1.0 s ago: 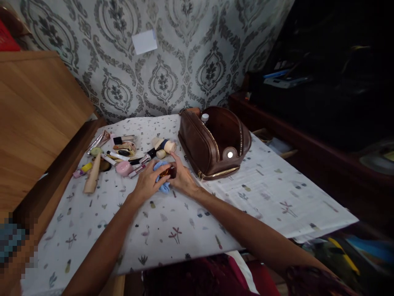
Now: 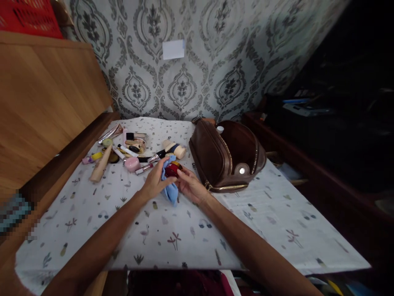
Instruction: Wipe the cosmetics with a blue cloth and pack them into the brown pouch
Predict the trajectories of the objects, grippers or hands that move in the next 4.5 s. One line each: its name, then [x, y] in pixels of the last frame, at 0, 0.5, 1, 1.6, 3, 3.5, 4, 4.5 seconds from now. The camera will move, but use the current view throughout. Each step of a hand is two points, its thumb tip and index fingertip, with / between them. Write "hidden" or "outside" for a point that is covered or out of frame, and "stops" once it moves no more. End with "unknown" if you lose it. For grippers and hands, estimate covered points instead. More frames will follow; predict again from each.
blue cloth: [171, 184] [171, 187] [168, 192] [169, 184] [221, 160] stops
dark red jar with orange-gold lid: [172, 169] [173, 173] [173, 169] [178, 168] [211, 144] [205, 144] hidden hidden
left hand: [174, 174]/[170, 159] [176, 182]/[173, 161] [174, 179]/[174, 164] [175, 167]/[169, 159] [220, 164]/[231, 156] [218, 164]/[230, 156] [218, 165]/[234, 156] [217, 166]/[230, 156]
right hand: [176, 171]/[172, 166] [177, 170]/[175, 168] [172, 176]/[176, 160] [172, 176]/[179, 159] [216, 150]/[211, 145] [207, 149]/[205, 143] [206, 145]/[202, 142] unknown

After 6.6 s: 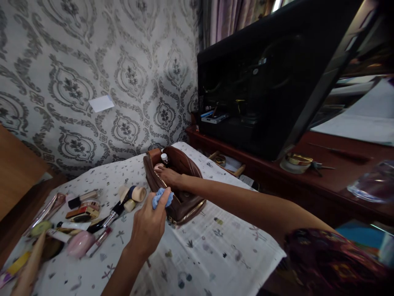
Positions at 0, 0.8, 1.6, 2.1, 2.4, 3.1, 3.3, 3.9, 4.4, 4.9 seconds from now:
blue cloth: [162, 197] [162, 198] [162, 198] [144, 209] [137, 242] [138, 241] [138, 241] [133, 242] [93, 257] [92, 257]
left hand: [161, 203]/[169, 188] [160, 204]/[169, 188] [160, 204]/[169, 187] [137, 215]/[143, 203] [132, 225]/[137, 222] [137, 224]/[137, 221] [136, 224]/[137, 222] [126, 221]/[129, 219] [93, 227]/[87, 225] [90, 227]/[87, 225]
right hand: [159, 180]/[157, 181] [165, 179]/[168, 174] [165, 142]/[162, 148] [130, 246]/[143, 247] [128, 226]/[136, 237] [129, 228]/[137, 238] [128, 228]/[137, 238] [128, 229]/[137, 238] stops

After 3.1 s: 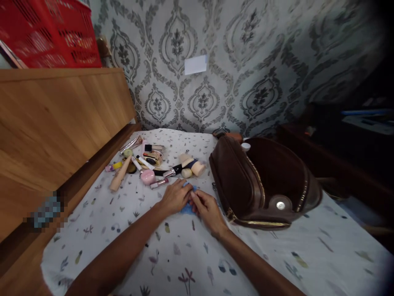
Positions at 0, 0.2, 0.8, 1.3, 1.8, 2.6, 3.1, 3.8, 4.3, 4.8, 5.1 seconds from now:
blue cloth: [187, 206] [187, 205] [183, 203] [152, 191] [152, 191] [122, 179] [142, 187] [180, 203] [188, 198] [190, 200] [185, 202]
small jar with yellow lid: [117, 165] [117, 165] [117, 165] [117, 165] [117, 165] hidden hidden [187, 197] [191, 198] [195, 199] [192, 198]
left hand: [191, 193]/[191, 191] [191, 192]/[190, 191] [184, 184]/[184, 184] [158, 173]/[153, 168] [156, 172]/[153, 169] [120, 161]/[116, 163] unknown
right hand: [190, 192]/[191, 204] [190, 192]/[191, 204] [189, 193]/[191, 204] [188, 193]/[190, 204] [188, 194]/[190, 205] [188, 194]/[190, 205] [191, 196]/[193, 205] [179, 205]/[184, 192] [186, 209]/[191, 185] [186, 207]/[189, 196] [186, 206]/[189, 196]

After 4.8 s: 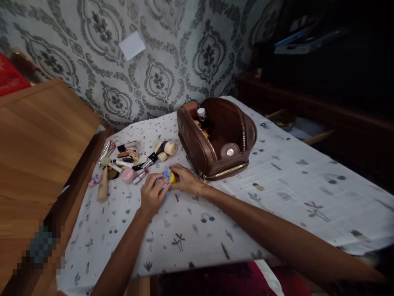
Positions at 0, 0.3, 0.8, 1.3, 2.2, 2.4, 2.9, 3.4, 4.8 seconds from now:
blue cloth: [165, 180] [162, 183] [161, 182] [160, 186] [161, 182] [159, 189] [156, 199] [158, 191] [197, 147]
small jar with yellow lid: [172, 177] [169, 177] [169, 178] [167, 174] [166, 175] [165, 175] [162, 177] [168, 172] hidden
left hand: [167, 183]/[168, 179] [167, 182]/[165, 183] [168, 182]/[166, 171] [170, 184]/[164, 169] [168, 182]/[162, 167] [168, 183]/[162, 170] [166, 183]/[164, 185] [156, 163]/[160, 163] [195, 156]/[210, 136]
right hand: [167, 186]/[167, 177] [167, 186]/[167, 177] [167, 185]/[167, 178] [164, 183]/[165, 172] [165, 174]/[166, 172] [163, 181]/[164, 171] [161, 185]/[157, 172] [165, 182]/[159, 163] [194, 133]/[192, 133]

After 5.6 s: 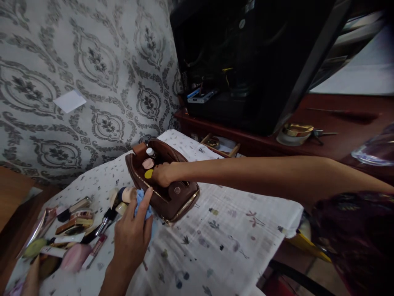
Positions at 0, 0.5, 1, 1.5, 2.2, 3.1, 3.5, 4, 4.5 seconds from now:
blue cloth: [142, 203] [144, 203] [145, 217] [140, 242] [114, 223] [98, 235] [87, 243] [105, 252] [106, 251]
cream tube with white cap: [113, 197] [113, 197] [113, 197] [113, 197] [113, 197] [136, 221] [136, 232] [137, 251] [127, 253]
left hand: [145, 211]/[149, 189] [146, 211]/[149, 189] [143, 214]/[144, 192] [148, 248]/[145, 222] [116, 219]/[111, 217] [120, 247]/[120, 232] [83, 246]/[92, 230] [102, 248]/[112, 251] [100, 250]/[110, 255]
right hand: [162, 184]/[155, 182] [164, 185]/[156, 182] [147, 173]/[152, 181] [155, 256]/[165, 259] [115, 244]/[126, 243] [123, 224]/[121, 231] [116, 245]/[119, 238] [111, 256]/[112, 271] [114, 266]/[113, 262]

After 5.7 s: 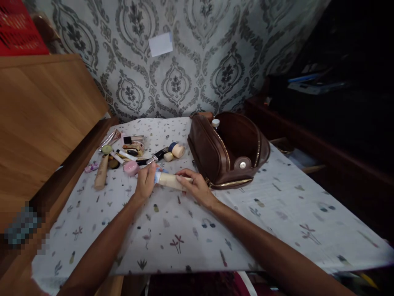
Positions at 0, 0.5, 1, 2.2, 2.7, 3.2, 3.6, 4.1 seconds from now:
blue cloth: [157, 176] [156, 170] [150, 166] [172, 195] [177, 195] [170, 192] [169, 194] [182, 192]
cream tube with white cap: [172, 181] [173, 183] [167, 176] [173, 170] [179, 166] [170, 173] [171, 176] [200, 192]
left hand: [154, 162]/[162, 171] [151, 163]/[160, 171] [154, 160]/[158, 170] [168, 172]/[164, 157] [179, 175]/[180, 174] [174, 173]/[172, 170] [171, 173]/[172, 173] [192, 189]/[188, 187]
right hand: [176, 177]/[175, 178] [179, 174]/[175, 180] [180, 171]/[174, 172] [174, 180]/[167, 178] [177, 177]/[173, 175] [175, 187]/[177, 181] [178, 175]/[178, 171] [223, 193]/[209, 161]

